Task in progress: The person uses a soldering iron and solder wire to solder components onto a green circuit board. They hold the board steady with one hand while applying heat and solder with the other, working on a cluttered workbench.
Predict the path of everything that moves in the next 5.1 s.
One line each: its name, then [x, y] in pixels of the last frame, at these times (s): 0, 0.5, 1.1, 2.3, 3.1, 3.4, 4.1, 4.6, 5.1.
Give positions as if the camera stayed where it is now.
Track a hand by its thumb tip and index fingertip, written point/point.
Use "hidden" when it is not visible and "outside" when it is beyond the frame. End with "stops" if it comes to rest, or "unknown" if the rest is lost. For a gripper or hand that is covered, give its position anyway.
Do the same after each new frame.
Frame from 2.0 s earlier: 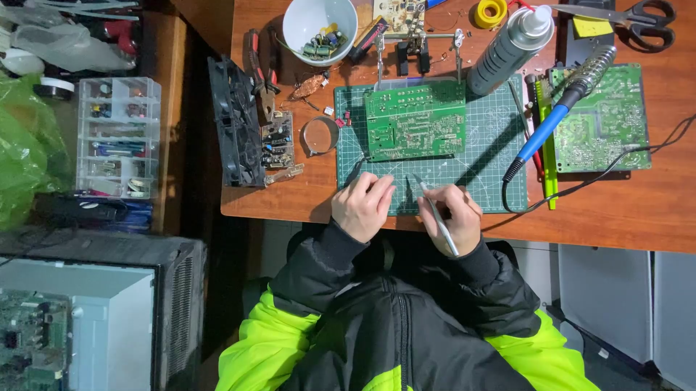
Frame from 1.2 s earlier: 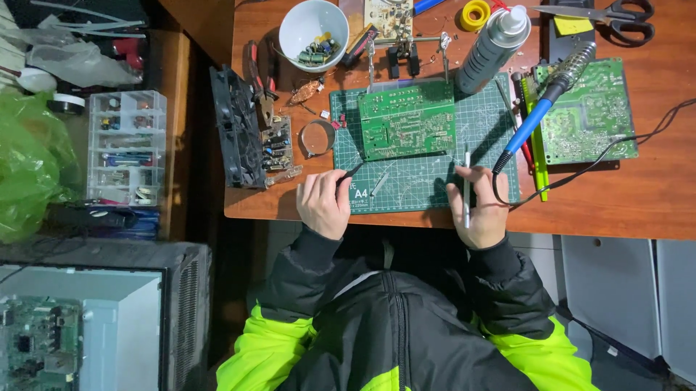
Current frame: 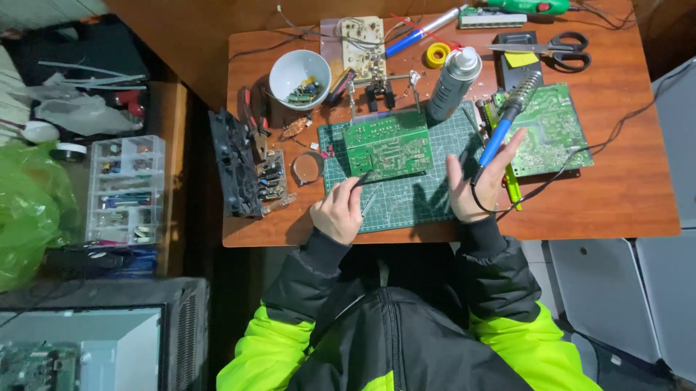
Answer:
blue-handled soldering iron: [503, 127] [490, 136] [478, 222] [496, 182] [492, 180] [492, 179] [482, 184] [467, 186] [469, 185]
black tweezers: [360, 181] [363, 182] [360, 181] [383, 199] [384, 202] [384, 199] [366, 177] stops
left hand: [359, 187]/[358, 180] [362, 188]/[362, 181] [366, 183]/[362, 173] [381, 201]/[388, 194] [375, 198]/[388, 196] [377, 198]/[386, 196] [360, 179]/[368, 174] stops
right hand: [447, 153]/[526, 129] [455, 140]/[507, 111] [467, 211]/[459, 199] [478, 165]/[469, 177] [477, 164]/[466, 172] [476, 162]/[465, 172] [462, 166]/[463, 175] [447, 169]/[452, 178] [442, 170]/[447, 185]

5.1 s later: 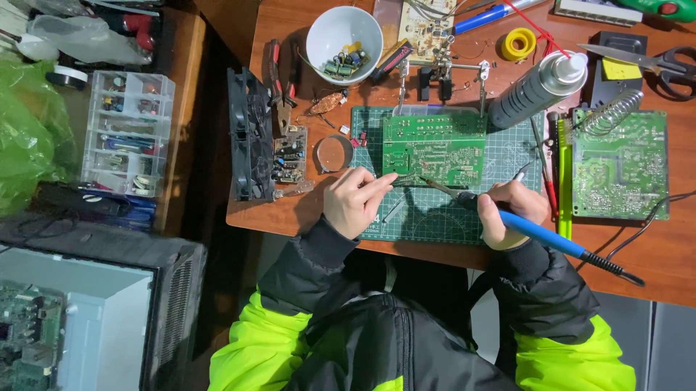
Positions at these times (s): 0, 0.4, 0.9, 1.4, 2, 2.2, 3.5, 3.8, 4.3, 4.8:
blue-handled soldering iron: [521, 225] [520, 226] [520, 221] [523, 210] [519, 216] [517, 221] [505, 231] stops
right hand: [484, 190]/[484, 207] [482, 188]/[485, 209] [489, 186]/[487, 196] [485, 187]/[492, 187] [482, 187]/[487, 198] [477, 189]/[482, 203] [468, 199]/[475, 214] stops

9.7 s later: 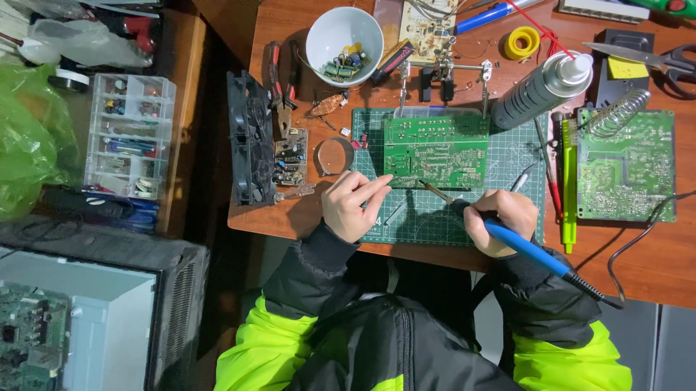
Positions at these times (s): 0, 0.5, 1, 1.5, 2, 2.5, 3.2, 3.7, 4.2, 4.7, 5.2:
blue-handled soldering iron: [506, 235] [504, 236] [505, 236] [505, 236] [503, 238] [499, 241] [499, 239] [500, 239] [502, 238] [525, 242] [525, 243]
black tweezers: [390, 181] [391, 180] [390, 180] [391, 180] [390, 180] [390, 180] [390, 180] [390, 180] [391, 180] [394, 201] [396, 205]
left hand: [386, 186]/[393, 178] [386, 185]/[392, 178] [386, 186]/[392, 177] [385, 186]/[392, 177] [386, 186]/[391, 177] [385, 186]/[392, 178] [386, 186]/[391, 177] [385, 185]/[391, 177] [386, 186]/[390, 177] [393, 199]/[399, 196] [393, 203]/[397, 202]
right hand: [471, 202]/[474, 217] [470, 204]/[474, 217] [470, 203]/[475, 217] [471, 203]/[476, 216] [469, 208]/[472, 219] [463, 211]/[468, 220] [465, 209]/[470, 219] [470, 208]/[473, 220] [470, 207]/[472, 219] [493, 210]/[495, 222] [491, 209]/[493, 222]

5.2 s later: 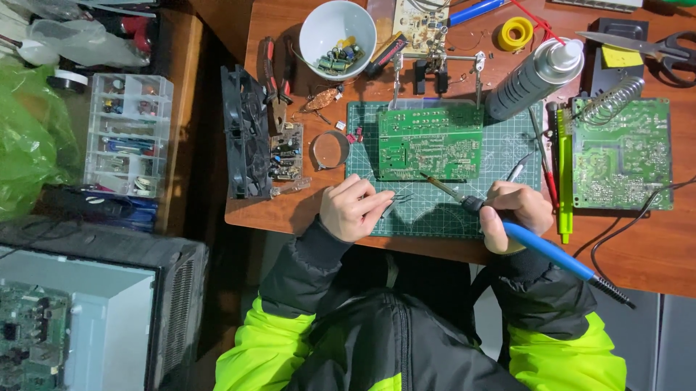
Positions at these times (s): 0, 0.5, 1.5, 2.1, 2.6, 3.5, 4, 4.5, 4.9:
blue-handled soldering iron: [520, 234] [521, 232] [520, 231] [512, 230] [506, 229] [499, 230] stops
black tweezers: [391, 199] [392, 200] [385, 187] [389, 182] [389, 180] [388, 179] [384, 177] stops
left hand: [389, 197]/[392, 196] [388, 197]/[393, 197] [379, 188]/[389, 182] [383, 184]/[392, 178] [383, 183]/[392, 177] [384, 183]/[391, 177] [381, 182]/[387, 175] stops
right hand: [486, 200]/[488, 213] [487, 199]/[491, 211] [486, 194]/[489, 209] [476, 196]/[480, 212] [472, 195]/[477, 211] [463, 196]/[470, 211] stops

